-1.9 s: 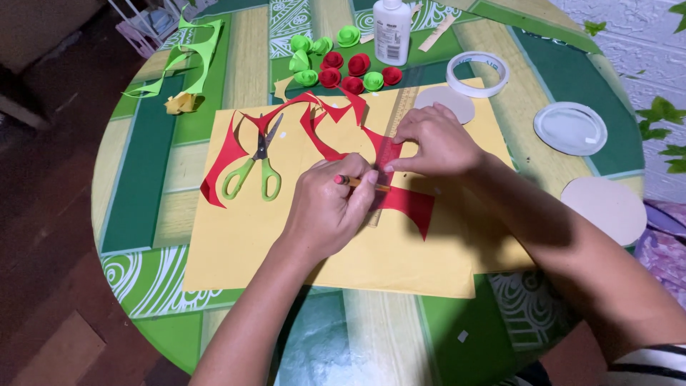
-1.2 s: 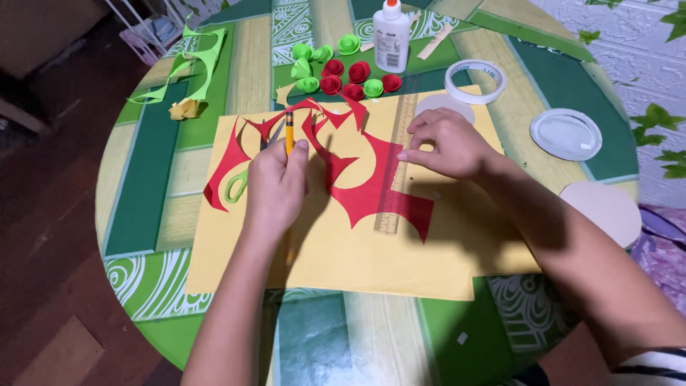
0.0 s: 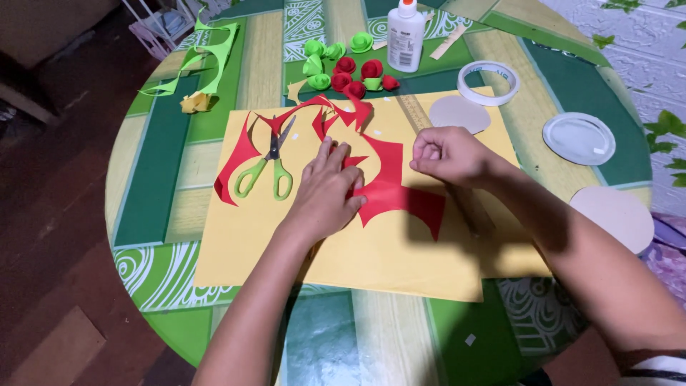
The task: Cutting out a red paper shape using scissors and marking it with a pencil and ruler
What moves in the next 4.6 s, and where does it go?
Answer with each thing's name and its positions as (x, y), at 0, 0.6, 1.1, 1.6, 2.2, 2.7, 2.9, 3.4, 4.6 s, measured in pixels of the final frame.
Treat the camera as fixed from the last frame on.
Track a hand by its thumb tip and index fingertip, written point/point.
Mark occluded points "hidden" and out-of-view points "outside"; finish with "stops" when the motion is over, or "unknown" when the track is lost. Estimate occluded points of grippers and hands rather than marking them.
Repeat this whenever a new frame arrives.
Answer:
green-handled scissors: (273, 154) (273, 154) (273, 154) (276, 156) (264, 163) (311, 122) (372, 133) (384, 164) (376, 165)
red paper with cutouts: (384, 191) (396, 163) (404, 151) (409, 146) (411, 141) (429, 107) (439, 92) (443, 81) (423, 104)
left hand: (363, 202)/(358, 191) (310, 158)/(302, 140) (258, 187)/(248, 180) (273, 177)/(255, 171) (257, 195)/(250, 193) (320, 172)/(306, 136) (373, 194)/(370, 157) (358, 224)/(376, 177) (351, 216)/(356, 173)
right hand: (417, 167)/(416, 161) (411, 171)/(399, 115) (419, 161)/(415, 109) (424, 158)/(425, 92) (429, 163)/(430, 88) (446, 124)/(461, 55) (453, 118)/(467, 58) (462, 111)/(480, 53) (438, 127)/(460, 67)

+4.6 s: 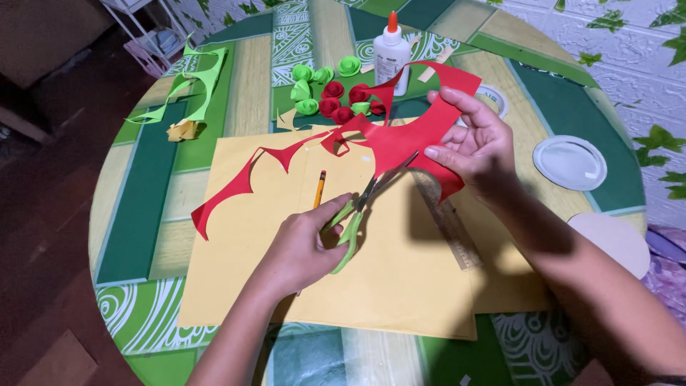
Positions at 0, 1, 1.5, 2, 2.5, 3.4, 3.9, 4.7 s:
red paper with cutouts: (407, 139) (394, 143) (386, 159) (384, 160) stops
left hand: (339, 248)/(345, 202) (341, 256)/(350, 209) (343, 254)/(353, 208) (343, 253)/(353, 207) (343, 253)/(354, 207) (344, 249)/(353, 203) (341, 251)/(352, 213) (341, 251)/(351, 217)
right hand: (426, 154)/(446, 95) (412, 173)/(417, 123) (411, 183)/(407, 135) (409, 185)/(404, 138) (407, 189)/(402, 141) stops

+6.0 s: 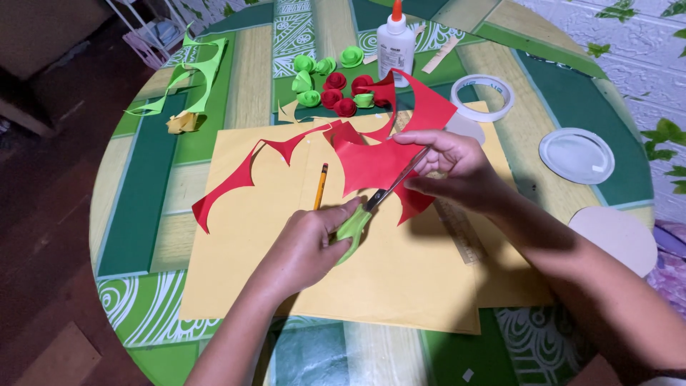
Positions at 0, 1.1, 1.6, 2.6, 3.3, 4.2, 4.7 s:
green-handled scissors: (371, 204) (295, 159) (332, 181) (381, 186) stops
red paper with cutouts: (377, 161) (353, 171) (356, 211) (413, 134) (413, 141) (408, 146) (409, 145)
left hand: (347, 239)/(359, 209) (336, 187)/(313, 167) (346, 225)/(342, 193) (406, 223)/(388, 198) (405, 224)/(390, 200) (403, 222)/(391, 198) (406, 220)/(396, 204)
right hand: (407, 186)/(400, 136) (392, 222)/(372, 154) (391, 236)/(380, 223) (406, 146)/(412, 115) (400, 155)/(415, 117) (395, 167)/(409, 127) (394, 169)/(409, 128)

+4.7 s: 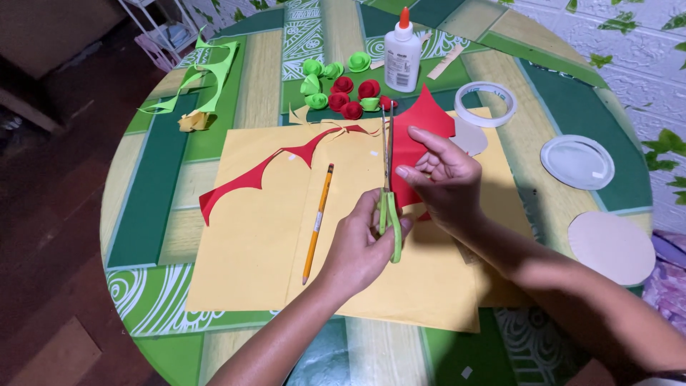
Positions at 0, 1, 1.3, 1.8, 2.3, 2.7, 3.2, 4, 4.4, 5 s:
green-handled scissors: (387, 188) (389, 188) (388, 187) (396, 190) (397, 190) (393, 188) (394, 189) (393, 189) (377, 178) (329, 163)
red paper with cutouts: (413, 148) (414, 151) (413, 151) (427, 145) (426, 145) (423, 149) (422, 149) (421, 150) (414, 151) (375, 157)
left hand: (409, 219)/(399, 204) (405, 219)/(392, 194) (403, 219)/(390, 194) (403, 231)/(393, 200) (405, 229)/(392, 198) (404, 223)/(393, 196) (404, 223)/(393, 197) (399, 226)/(392, 195) (397, 209)/(385, 185) (363, 189)/(345, 169)
right hand: (397, 170)/(413, 132) (404, 163)/(410, 135) (403, 165)/(410, 136) (417, 150)/(429, 121) (417, 156)/(429, 127) (410, 165)/(421, 136) (408, 167)/(418, 137) (408, 165)/(418, 135) (411, 162)/(421, 130) (390, 197)/(392, 137)

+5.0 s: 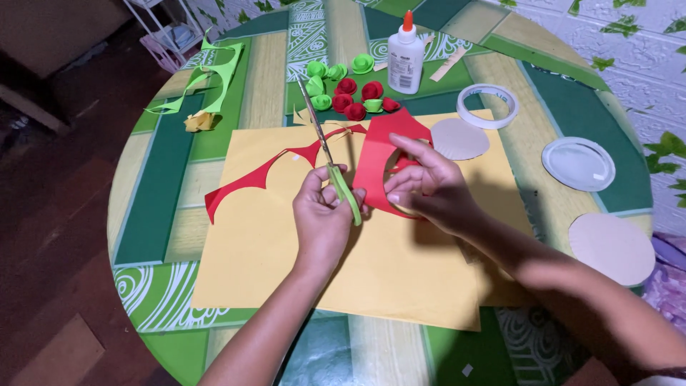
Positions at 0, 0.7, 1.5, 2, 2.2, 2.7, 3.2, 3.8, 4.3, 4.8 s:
green-handled scissors: (331, 164) (331, 163) (402, 203) (403, 202) (403, 201) (401, 201) (402, 200) (402, 200) (405, 202) (398, 203)
red paper with cutouts: (377, 159) (372, 157) (424, 108) (412, 119) (413, 117) (411, 118) (412, 118) (413, 117) stops
left hand: (365, 190)/(348, 170) (364, 189)/(348, 170) (403, 245)/(398, 209) (406, 243)/(398, 209) (406, 241)/(398, 209) (408, 238)/(399, 207) (407, 240)/(398, 208) (403, 241)/(399, 210) (405, 241)/(404, 213) (402, 243)/(405, 220)
right hand: (392, 198)/(394, 139) (385, 207)/(388, 145) (430, 159)/(456, 86) (422, 170)/(438, 102) (422, 170)/(439, 101) stops

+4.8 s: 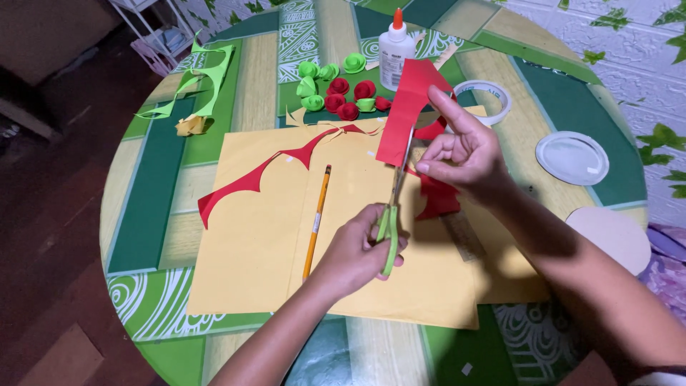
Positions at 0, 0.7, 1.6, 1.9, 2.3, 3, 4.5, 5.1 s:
green-handled scissors: (392, 202) (308, 162) (334, 166) (329, 168) (367, 187) (381, 193) (372, 196) (368, 197)
red paper with cutouts: (405, 110) (351, 172) (375, 179) (379, 167) (422, 123) (412, 137) (420, 144) (410, 158)
left hand: (398, 242)/(400, 219) (346, 190)/(325, 169) (363, 205)/(351, 177) (359, 190)/(356, 176) (372, 225)/(375, 198) (364, 234)/(354, 158) (338, 235)/(352, 175) (337, 232)/(349, 188)
right hand: (417, 170)/(431, 95) (395, 220)/(372, 171) (413, 170)/(401, 143) (406, 172)/(403, 143) (459, 125)/(459, 88) (438, 138)/(440, 124) (446, 157)/(440, 135) (415, 171)/(412, 146)

